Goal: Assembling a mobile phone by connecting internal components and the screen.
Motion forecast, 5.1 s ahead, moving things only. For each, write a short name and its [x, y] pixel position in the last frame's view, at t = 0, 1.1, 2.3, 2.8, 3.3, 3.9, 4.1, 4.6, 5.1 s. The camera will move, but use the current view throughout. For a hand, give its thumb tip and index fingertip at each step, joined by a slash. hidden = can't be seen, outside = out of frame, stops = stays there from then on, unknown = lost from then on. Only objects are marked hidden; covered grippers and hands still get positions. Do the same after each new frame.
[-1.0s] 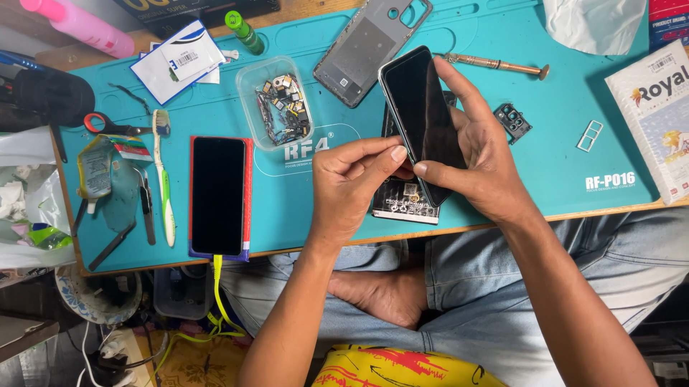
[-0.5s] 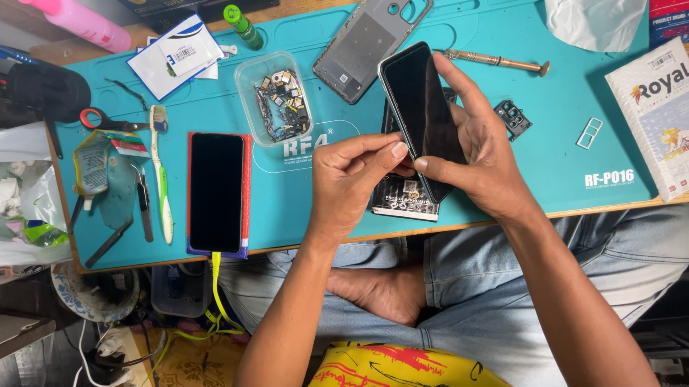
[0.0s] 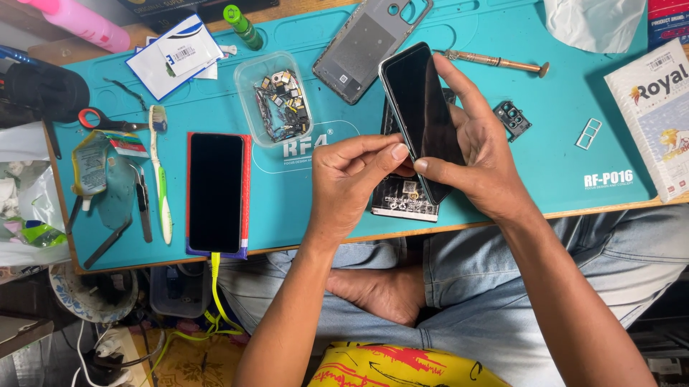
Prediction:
black-screen phone with silver frame: [423, 117] [448, 110] [452, 110] [451, 109] [436, 118] [424, 120] [433, 116] [426, 122] [429, 120]
left hand: [398, 156]/[401, 138] [420, 156]/[423, 134] [425, 159]/[427, 137] [424, 157]/[427, 136] [416, 156]/[419, 131] [403, 154]/[404, 133] [403, 157]/[409, 146] [402, 157]/[397, 167] [401, 159]/[398, 167]
right hand: [419, 173]/[436, 60] [429, 162]/[475, 55] [431, 166]/[481, 55] [431, 165]/[479, 53] [436, 166]/[447, 58] [423, 169]/[442, 61] [420, 163]/[460, 60] [409, 166]/[462, 63] [404, 166]/[464, 62]

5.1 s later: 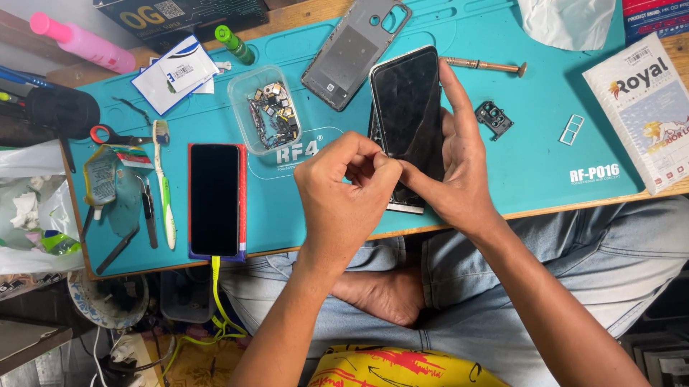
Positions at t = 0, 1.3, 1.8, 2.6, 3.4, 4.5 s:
black-screen phone with silver frame: [409, 123] [437, 119] [427, 118] [422, 119] [419, 119] [414, 125]
left hand: [383, 160]/[379, 168] [420, 161]/[424, 148] [408, 163]/[413, 156] [402, 165]/[405, 160] [399, 165]/[404, 160] [394, 168]/[400, 165]
right hand: [389, 167]/[438, 66] [443, 165]/[449, 64] [428, 168]/[444, 64] [419, 170]/[445, 66] [415, 168]/[442, 66] [410, 172]/[436, 69]

